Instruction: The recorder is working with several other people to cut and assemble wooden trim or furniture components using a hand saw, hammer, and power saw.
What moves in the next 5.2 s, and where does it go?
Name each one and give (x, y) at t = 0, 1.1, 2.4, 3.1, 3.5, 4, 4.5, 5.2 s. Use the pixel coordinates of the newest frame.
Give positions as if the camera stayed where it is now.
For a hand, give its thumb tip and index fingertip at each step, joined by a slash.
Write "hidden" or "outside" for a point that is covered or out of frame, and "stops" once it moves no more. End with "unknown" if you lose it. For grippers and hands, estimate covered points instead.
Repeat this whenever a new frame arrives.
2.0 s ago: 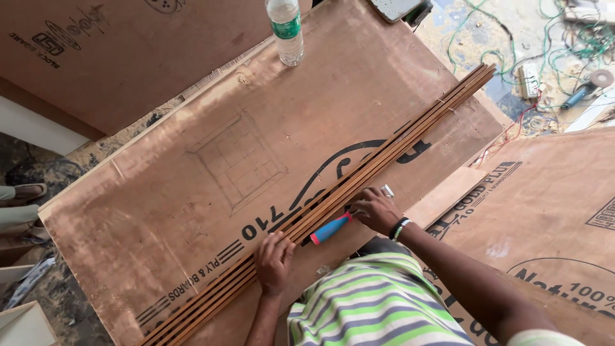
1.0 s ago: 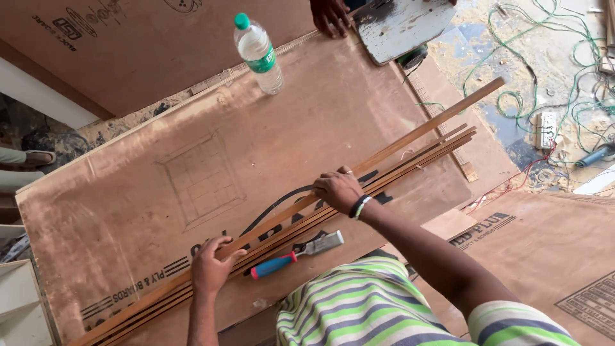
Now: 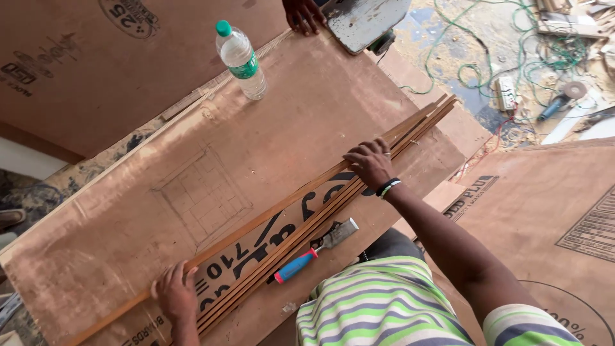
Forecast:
light brown wooden strip: (258, 221) (260, 227) (256, 231) (270, 224) (285, 217) (258, 233) (227, 264) (244, 265)
green power saw with white plate: (367, 23) (367, 23) (367, 23) (367, 23) (360, 48) (377, 94) (378, 109) (399, 98)
left hand: (194, 267)/(183, 260) (302, 222)/(256, 225) (292, 213)/(269, 215) (298, 214)/(272, 215) (330, 198)/(311, 202) (324, 196)/(315, 199) (327, 200)/(314, 197) (275, 243)/(270, 237)
right hand: (348, 166)/(343, 156) (380, 14)/(365, 11) (445, 108)/(449, 97) outside outside/(426, 18) (421, 77)/(417, 86) (420, 109)/(419, 117) (428, 108)/(424, 106)

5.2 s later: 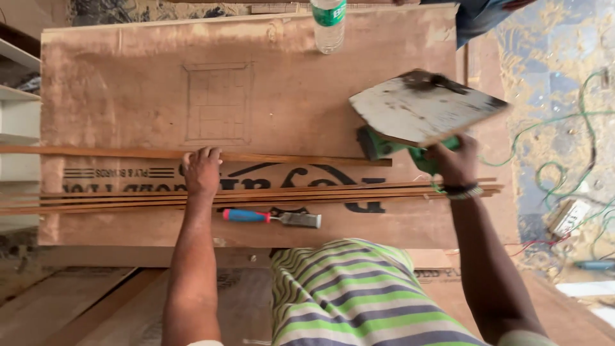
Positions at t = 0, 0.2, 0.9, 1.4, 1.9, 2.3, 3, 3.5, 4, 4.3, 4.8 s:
light brown wooden strip: (178, 155) (154, 145) (88, 116) (140, 132) outside (6, 135) (13, 154) (28, 150) (48, 152) (52, 151) (42, 150)
green power saw with white plate: (423, 117) (439, 146) (389, 194) (382, 152) (335, 131) stops
left hand: (218, 158)/(218, 150) (208, 148)/(204, 139) (175, 117)/(170, 113) (154, 137)/(148, 132) (150, 159)/(152, 127) (72, 146)/(78, 140) outside outside outside outside outside/(2, 127)
right hand: (432, 145)/(432, 140) (436, 185)/(441, 179) (384, 216)/(391, 213) (364, 160)/(371, 158) (241, 139)/(218, 127) (303, 124)/(300, 112) (390, 129)/(380, 112) (393, 129)/(387, 118) (401, 132)/(397, 123) (402, 134)/(398, 123) (396, 132)/(392, 123)

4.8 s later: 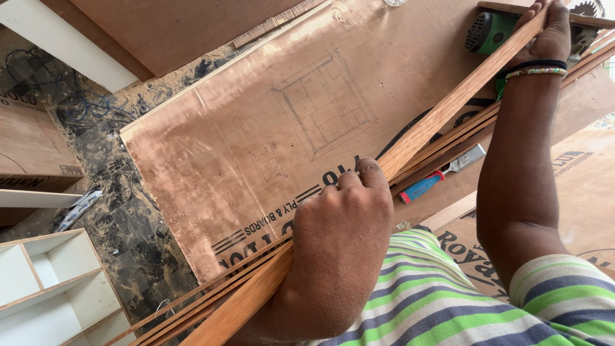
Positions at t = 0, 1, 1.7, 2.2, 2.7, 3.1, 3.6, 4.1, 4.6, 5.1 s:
light brown wooden strip: (399, 157) (366, 177) (325, 160) (319, 160) stops
dark brown wooden strip: hidden hidden hidden (339, 198) (371, 195) (390, 190) (405, 199) (402, 189) (404, 121) (432, 81)
left hand: (373, 198)/(355, 157) (323, 209)/(313, 188) (245, 245)/(237, 245) (294, 241)/(289, 233) (318, 241)/(314, 226) (323, 244)/(314, 227) (338, 248)/(327, 227) (346, 233)/(337, 211) (338, 181)/(328, 161) (354, 152)/(341, 131)
right hand: outside (610, 5)/outside (324, 112)/(328, 117) (357, 129)/(358, 134) (458, 142)/(442, 139) (495, 144)/(485, 125) (518, 154)/(513, 120) (463, 170)/(459, 141) (469, 78)/(480, 70) (468, 68)/(471, 61)

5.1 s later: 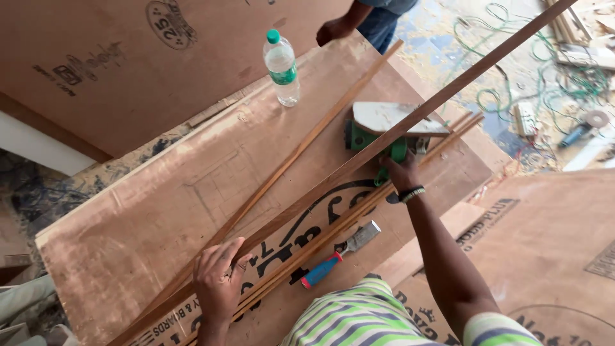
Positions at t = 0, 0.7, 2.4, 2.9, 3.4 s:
dark brown wooden strip: (322, 188) (291, 186) hidden hidden (204, 282)
green power saw with white plate: (392, 133) (343, 176) (355, 183) (341, 190) (265, 205)
left hand: (250, 256)/(238, 238) (240, 242)/(230, 226) unknown
right hand: (383, 159)/(386, 152) (360, 203)/(360, 196) (370, 196)/(375, 185) (369, 207)/(379, 193) (347, 211)/(340, 190)

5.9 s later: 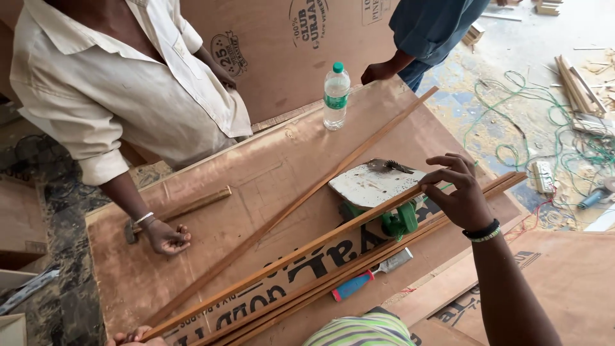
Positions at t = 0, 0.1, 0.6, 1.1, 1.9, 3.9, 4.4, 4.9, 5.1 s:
dark brown wooden strip: (255, 278) (259, 275) (248, 283) (248, 283) (252, 284) (362, 293) (396, 308) (403, 316) (400, 306)
left hand: (110, 342)/(108, 332) (103, 343)/(109, 337) outside outside outside unknown
right hand: (425, 188)/(424, 184) (426, 187)/(423, 184) (426, 185)/(426, 180) (446, 166)/(442, 166) (522, 193)/(535, 188) (500, 161)/(476, 161) (497, 159)/(476, 157) (491, 165)/(480, 167) (489, 164)/(475, 163)

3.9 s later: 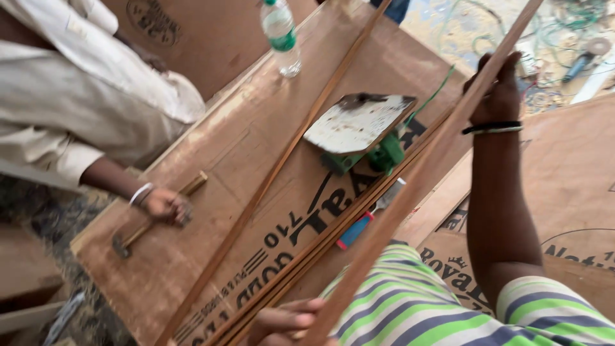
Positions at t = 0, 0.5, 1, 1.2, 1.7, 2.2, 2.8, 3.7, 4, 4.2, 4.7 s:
dark brown wooden strip: (384, 231) (418, 245) (426, 251) (422, 242) (350, 184) (371, 136) (341, 126) (337, 135) stops
green power saw with white plate: (363, 131) (363, 131) (363, 131) (363, 131) (363, 131) (363, 131) (405, 121) (404, 128) (406, 124) (409, 122) (410, 118)
right hand: (520, 56)/(491, 63) (517, 54)/(490, 59) (510, 64)/(496, 69) (507, 63)/(490, 66) (504, 63)/(484, 62) (489, 29)/(474, 30) (448, 153)/(439, 146) (430, 170)/(424, 151) (432, 164)/(426, 145) (435, 162)/(430, 146) (435, 160)/(430, 143)

